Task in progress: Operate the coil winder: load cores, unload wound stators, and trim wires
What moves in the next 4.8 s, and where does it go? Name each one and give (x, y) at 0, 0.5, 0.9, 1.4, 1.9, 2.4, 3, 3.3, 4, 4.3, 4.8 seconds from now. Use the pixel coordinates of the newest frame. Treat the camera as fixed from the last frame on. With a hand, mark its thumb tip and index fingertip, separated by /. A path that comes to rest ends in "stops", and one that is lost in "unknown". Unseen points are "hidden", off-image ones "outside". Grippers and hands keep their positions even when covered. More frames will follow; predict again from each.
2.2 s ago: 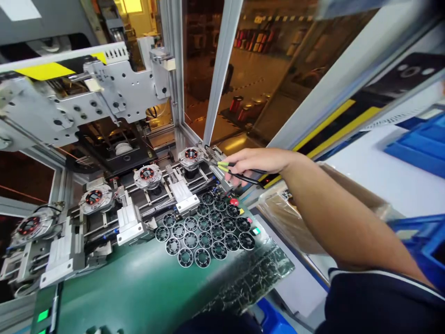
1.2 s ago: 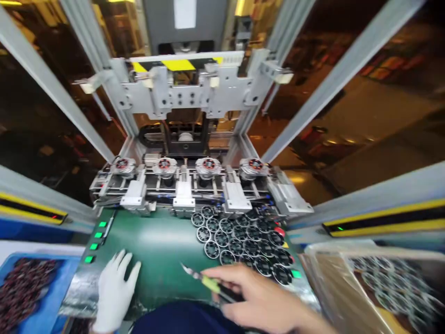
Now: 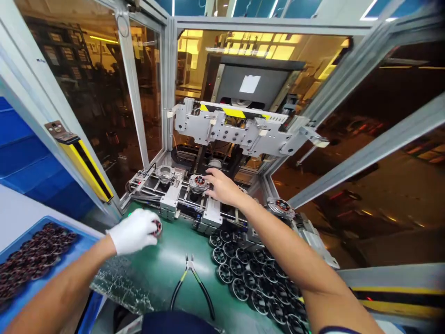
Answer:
copper-wound stator: (156, 227) (153, 278) (155, 270) (159, 249) stops
copper-wound stator: (200, 181) (192, 205) (183, 234) hidden hidden hidden (171, 253) stops
copper-wound stator: (240, 190) (240, 190) (240, 190) (240, 190) (232, 183) (239, 188) (141, 274) (147, 262) stops
copper-wound stator: (282, 205) (282, 205) (282, 205) (282, 205) (274, 196) (275, 200) (173, 278) (160, 270) stops
bare gray stator core: (225, 273) (225, 273) (225, 273) (225, 273) (225, 273) (225, 273) (225, 273) (225, 273) (198, 288) (188, 277) (167, 260)
left hand: (158, 237)/(154, 235) (161, 291)/(155, 282) (160, 282)/(155, 275) (173, 246)/(175, 233) (234, 195)/(236, 186) (240, 198)/(236, 191) (139, 289)/(138, 282) (150, 273)/(148, 266) (198, 299)/(201, 271) (183, 287)/(184, 263) (161, 275)/(152, 250)

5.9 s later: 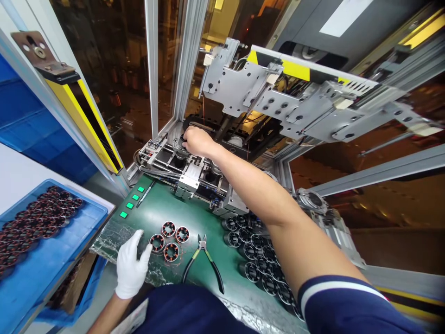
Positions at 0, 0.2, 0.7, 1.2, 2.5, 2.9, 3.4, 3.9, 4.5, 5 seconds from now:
bare gray stator core: (250, 271) (250, 271) (250, 271) (250, 271) (242, 259) (263, 169) (227, 154) (225, 157) (232, 152) (232, 152)
bare gray stator core: (233, 239) (233, 239) (233, 239) (233, 239) (233, 239) (233, 239) (233, 239) (233, 239) (233, 239) (287, 171)

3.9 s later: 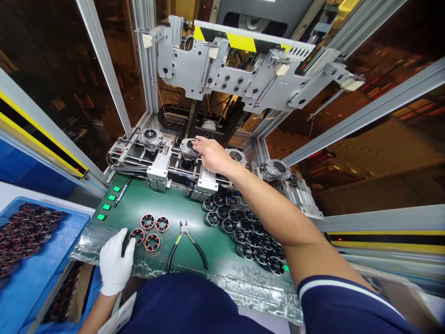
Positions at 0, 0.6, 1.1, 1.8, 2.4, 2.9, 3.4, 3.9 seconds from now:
bare gray stator core: (212, 219) (212, 219) (244, 148) (239, 148) (237, 148) (241, 151) stops
left hand: (133, 240)/(127, 230) (133, 238)/(129, 226) stops
right hand: (203, 153)/(190, 148) (212, 227)/(211, 220) (247, 156)/(246, 154) (238, 153)/(235, 151) (234, 167)/(233, 149) (264, 233)/(262, 222) (245, 254)/(249, 253) (245, 258)/(242, 258)

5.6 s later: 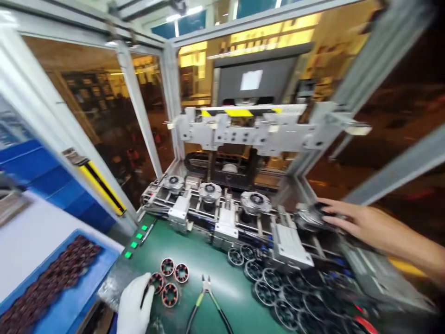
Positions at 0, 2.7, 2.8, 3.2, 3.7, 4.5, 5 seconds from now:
copper-wound stator: (156, 282) (156, 282) (156, 282) (156, 282) (156, 282) (135, 299) (136, 309)

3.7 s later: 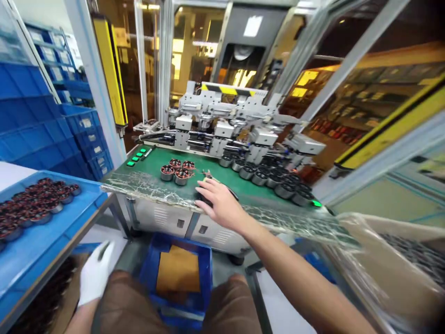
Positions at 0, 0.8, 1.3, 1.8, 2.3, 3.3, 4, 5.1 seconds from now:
copper-wound stator: (175, 164) (175, 164) (175, 164) (175, 164) (166, 172) (167, 179) stops
copper-wound stator: (188, 166) (188, 166) (188, 166) (188, 166) (188, 166) (188, 166) (188, 166) (191, 156)
copper-wound stator: (167, 173) (142, 177) (147, 176) (152, 180) stops
right hand: (197, 202)/(195, 191) (179, 178)/(178, 162) (172, 189)/(168, 189) (181, 182)/(182, 175) (192, 176)/(193, 173) (215, 170)/(213, 166) (191, 178)/(186, 181) (206, 171)/(205, 173)

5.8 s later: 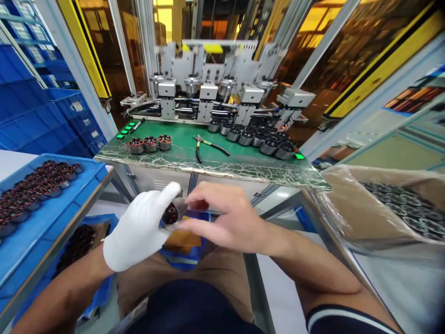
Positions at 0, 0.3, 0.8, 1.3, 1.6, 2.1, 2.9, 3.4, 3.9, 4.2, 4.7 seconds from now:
cutting pliers with green and black handles: (204, 145) (204, 145) (204, 145) (204, 145) (204, 145) (203, 232) (188, 251) (186, 246) (216, 151) (212, 152) (210, 150)
copper-wound stator: (174, 212) (176, 230) (167, 219) (143, 231) (139, 232) (142, 227) (154, 235) (157, 241) (43, 204) (44, 203) hidden
left hand: (173, 212)/(180, 186) (180, 240)/(186, 204) (175, 232)/(166, 205) (156, 245)/(140, 219) (149, 244)/(133, 220) (151, 234)/(139, 214) (163, 246)/(153, 220) (163, 253)/(157, 228) (59, 204)/(48, 201) (60, 204)/(47, 205) (126, 155)/(117, 129)
right hand: (185, 223)/(192, 209) (192, 224)/(193, 228) (184, 242)/(183, 231) (195, 177)/(196, 170) (194, 158)/(208, 144) (210, 240)/(195, 215) (194, 272)/(177, 239) (191, 263)/(174, 238) (217, 160)/(221, 148) (213, 160)/(218, 150) (211, 156)/(213, 149)

